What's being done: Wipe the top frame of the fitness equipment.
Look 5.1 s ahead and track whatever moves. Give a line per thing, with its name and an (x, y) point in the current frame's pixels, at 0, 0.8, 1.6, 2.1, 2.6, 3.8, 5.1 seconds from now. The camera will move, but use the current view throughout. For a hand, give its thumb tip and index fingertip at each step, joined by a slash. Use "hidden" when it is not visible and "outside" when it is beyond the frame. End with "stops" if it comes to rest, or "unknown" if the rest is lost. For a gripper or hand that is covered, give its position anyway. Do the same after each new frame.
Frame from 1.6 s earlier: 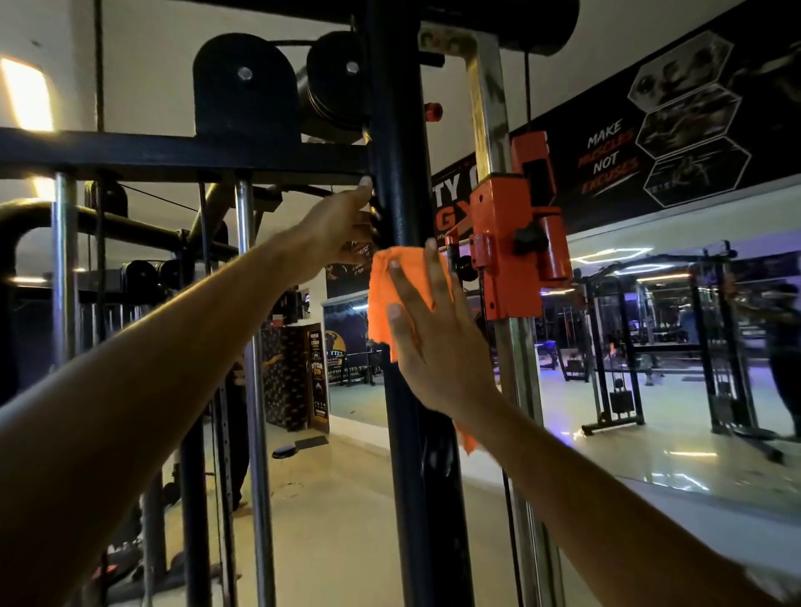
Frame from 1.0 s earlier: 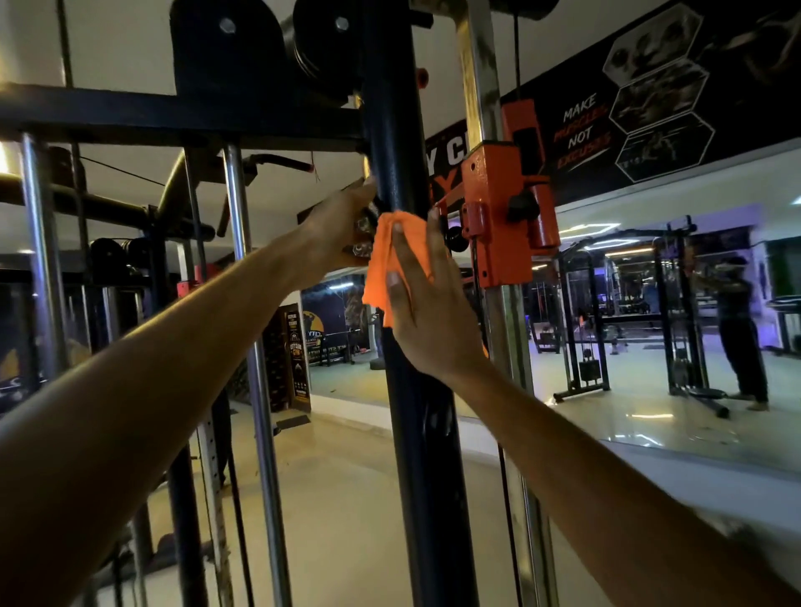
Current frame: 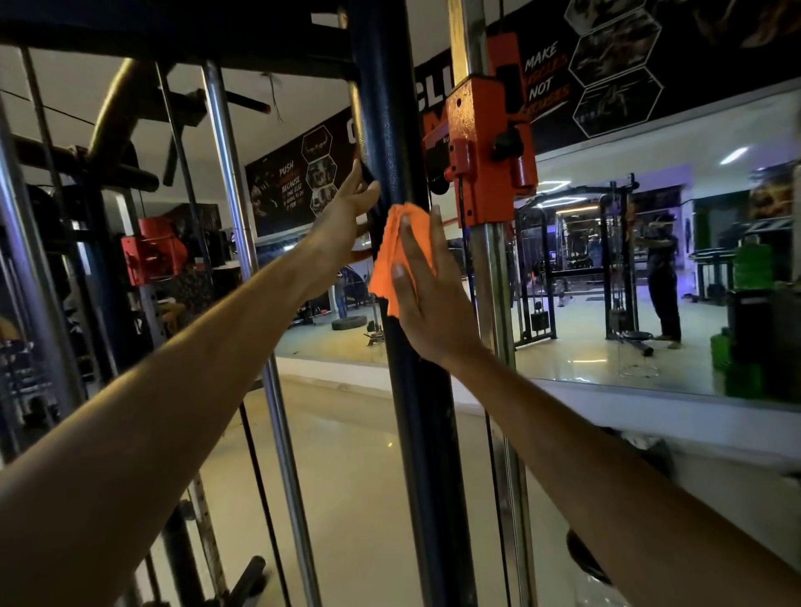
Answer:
orange cleaning cloth: (402, 250) (417, 301) (420, 346) (427, 395) (431, 442) (454, 495) (461, 592)
left hand: (376, 192)/(363, 165) (372, 209)/(371, 192) (396, 276)/(371, 249) (397, 313)/(387, 286) (406, 352)/(387, 328) (419, 438)/(398, 416) (420, 502)/(412, 480)
right hand: (401, 264)/(411, 213) (414, 317)/(426, 267) (418, 369)/(428, 322) (418, 418)/(432, 372) (423, 462)/(438, 416) (445, 514)/(455, 461) outside/(456, 563)

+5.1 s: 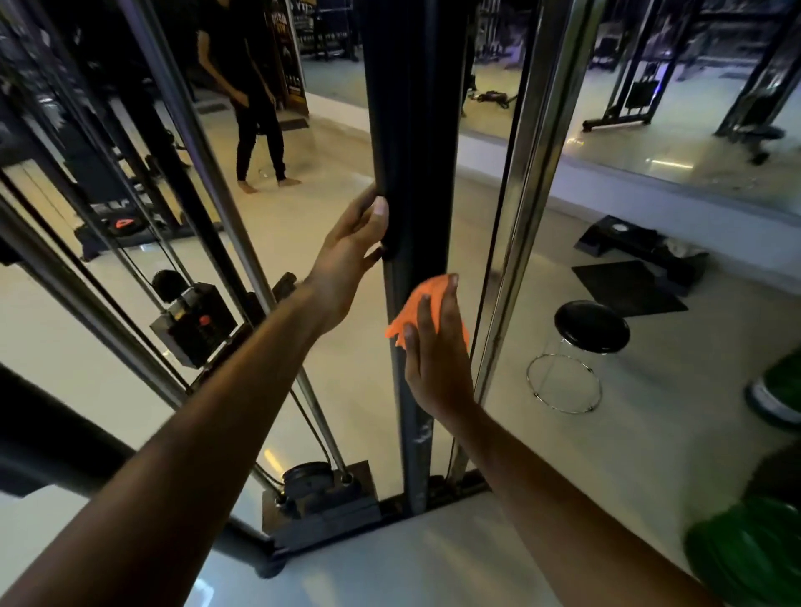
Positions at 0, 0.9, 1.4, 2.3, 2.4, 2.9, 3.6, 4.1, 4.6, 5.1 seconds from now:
orange cleaning cloth: (422, 309) (417, 385) (416, 414) (418, 444) (420, 435) (419, 447) (420, 449) (421, 464) (422, 473) (421, 481)
left hand: (387, 208)/(389, 188) (392, 306)/(404, 286) (403, 386)/(395, 357) (408, 417)/(395, 384) (404, 415)/(395, 386) (407, 428)/(402, 402) (408, 435)/(397, 406) (403, 455)/(401, 440) (404, 459)/(406, 442) (402, 465)/(403, 445)
right hand: (407, 323)/(424, 285) (409, 396)/(421, 365) (412, 421)/(425, 398) (413, 452)/(425, 433) (413, 442)/(427, 422) (411, 454)/(425, 432) (411, 457)/(425, 435) (412, 472)/(424, 450) (413, 480)/(424, 461) (412, 488)/(424, 471)

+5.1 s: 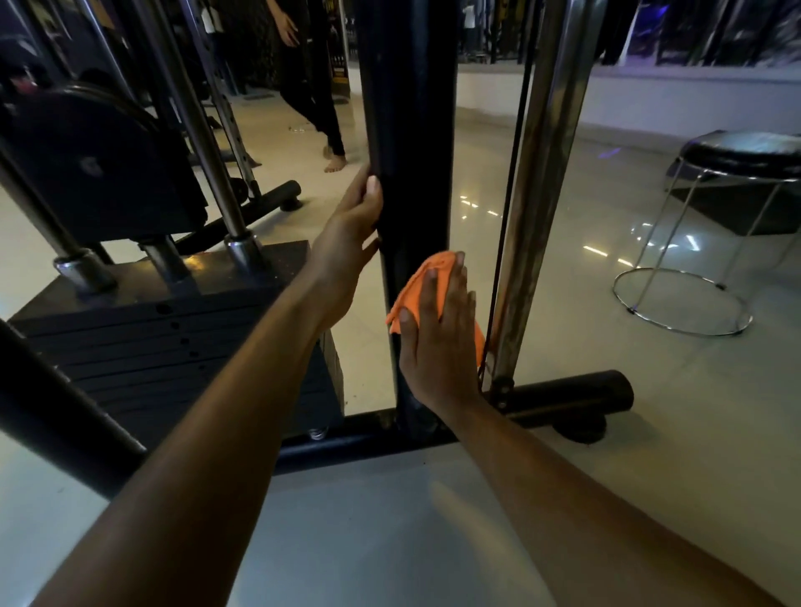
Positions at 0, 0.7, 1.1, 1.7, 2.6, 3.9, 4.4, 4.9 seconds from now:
orange cleaning cloth: (428, 294) (422, 314) (423, 332) (446, 388) (460, 403) (461, 438) stops
left hand: (378, 194)/(387, 166) (363, 253)/(384, 232) (370, 280)/(388, 259) (388, 336)/(403, 320) (387, 379)/(397, 361) (394, 387)/(402, 368) stops
right hand: (405, 314)/(438, 267) (391, 328)/(420, 286) (395, 341)/(424, 304) (409, 408)/(429, 376) (416, 441)/(423, 409) (427, 421)/(453, 406) (422, 437)/(450, 409) (420, 433)/(452, 408)

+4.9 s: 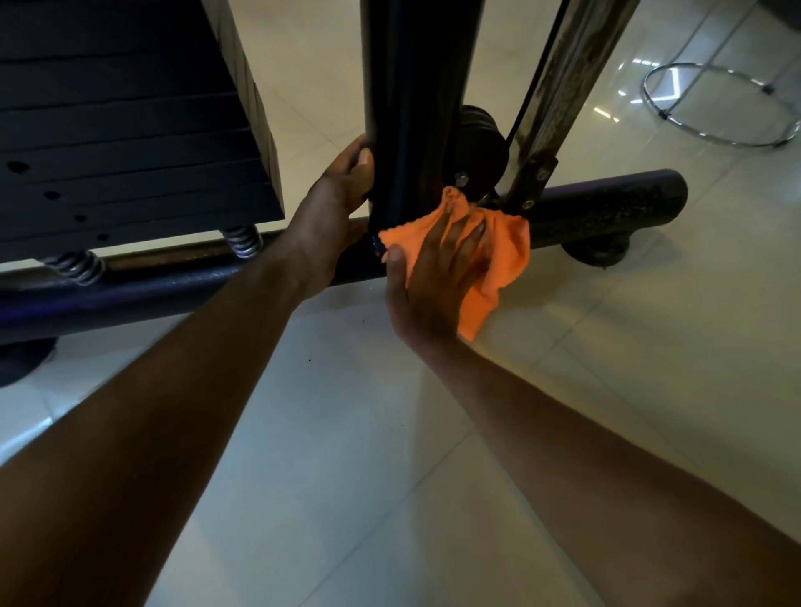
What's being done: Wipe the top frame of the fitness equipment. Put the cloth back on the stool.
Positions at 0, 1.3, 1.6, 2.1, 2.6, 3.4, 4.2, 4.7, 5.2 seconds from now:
orange cleaning cloth: (471, 250) (718, 88) hidden hidden hidden hidden hidden hidden hidden
left hand: (368, 157)/(386, 141) outside unknown
right hand: (404, 248)/(453, 211) (708, 98)/(632, 65) unknown

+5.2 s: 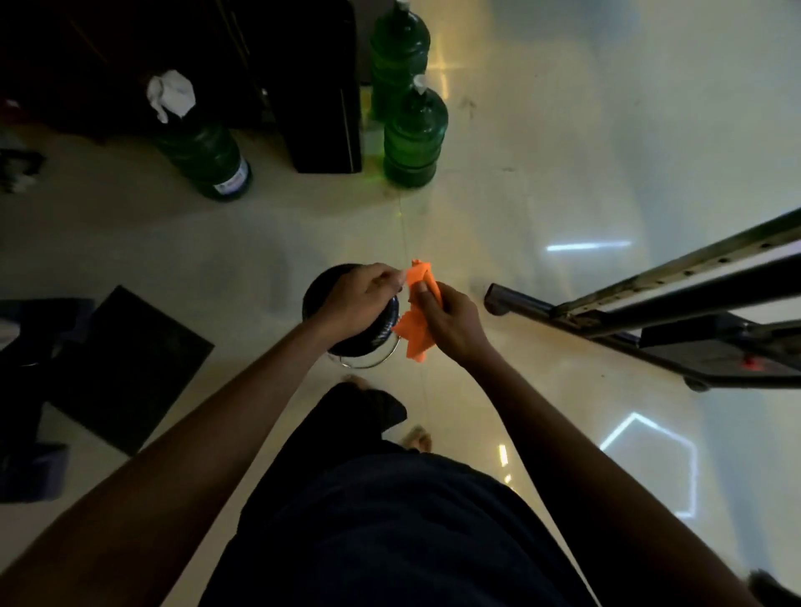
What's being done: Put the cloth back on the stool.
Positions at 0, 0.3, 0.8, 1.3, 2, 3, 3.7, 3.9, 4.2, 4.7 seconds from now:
orange cleaning cloth: (418, 307) (397, 371) (316, 334) (314, 330) (348, 300) (342, 334) (325, 327) (326, 314) (335, 309) (336, 324)
left hand: (404, 275)/(404, 283) (380, 323)/(379, 328) (293, 281)/(296, 287) (272, 265)/(274, 274) (324, 271)/(323, 273) (334, 307)/(340, 293) (324, 308)/(333, 301) (296, 286)/(307, 275) (292, 260)/(298, 255) (312, 336)/(328, 303)
right hand: (420, 284)/(411, 301) (411, 333)/(392, 346) (387, 318)/(377, 338) (380, 330)/(395, 332) (406, 290)/(412, 285) (360, 304)/(359, 309) (395, 310)/(405, 283) (368, 310)/(383, 272) (387, 278)/(392, 271) (371, 289)/(381, 268)

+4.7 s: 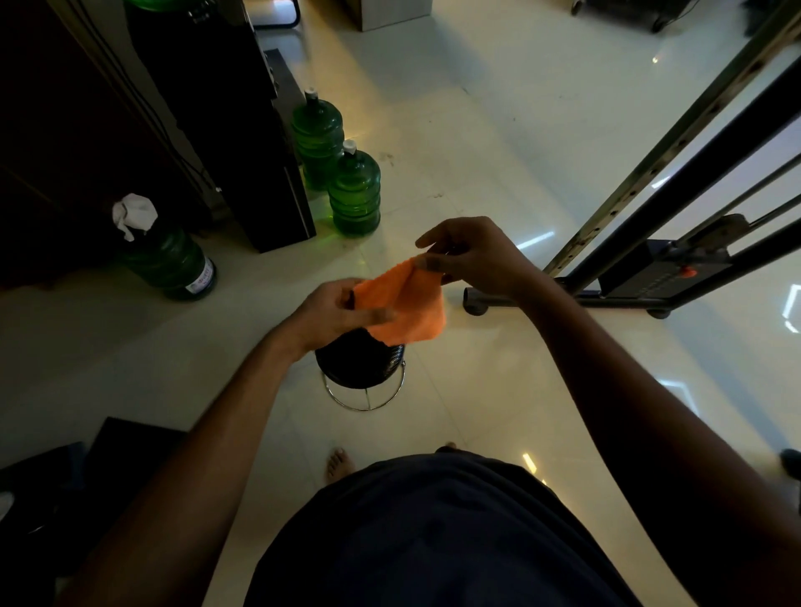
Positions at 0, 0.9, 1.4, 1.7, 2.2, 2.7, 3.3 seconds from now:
orange cleaning cloth: (403, 302) (376, 319) (367, 311) (355, 325) (352, 338) (344, 354) (352, 349)
left hand: (391, 313)/(386, 294) (364, 303)/(343, 289) (339, 314)/(330, 290) (323, 310)/(323, 298) (329, 322)/(336, 331) (335, 323)/(355, 334) (341, 352)/(334, 347)
right hand: (425, 261)/(423, 247) (412, 297)/(412, 317) (401, 307)/(407, 292) (396, 314)/(399, 307) (382, 289)/(383, 302) (353, 322)/(355, 326) (366, 343)/(375, 342)

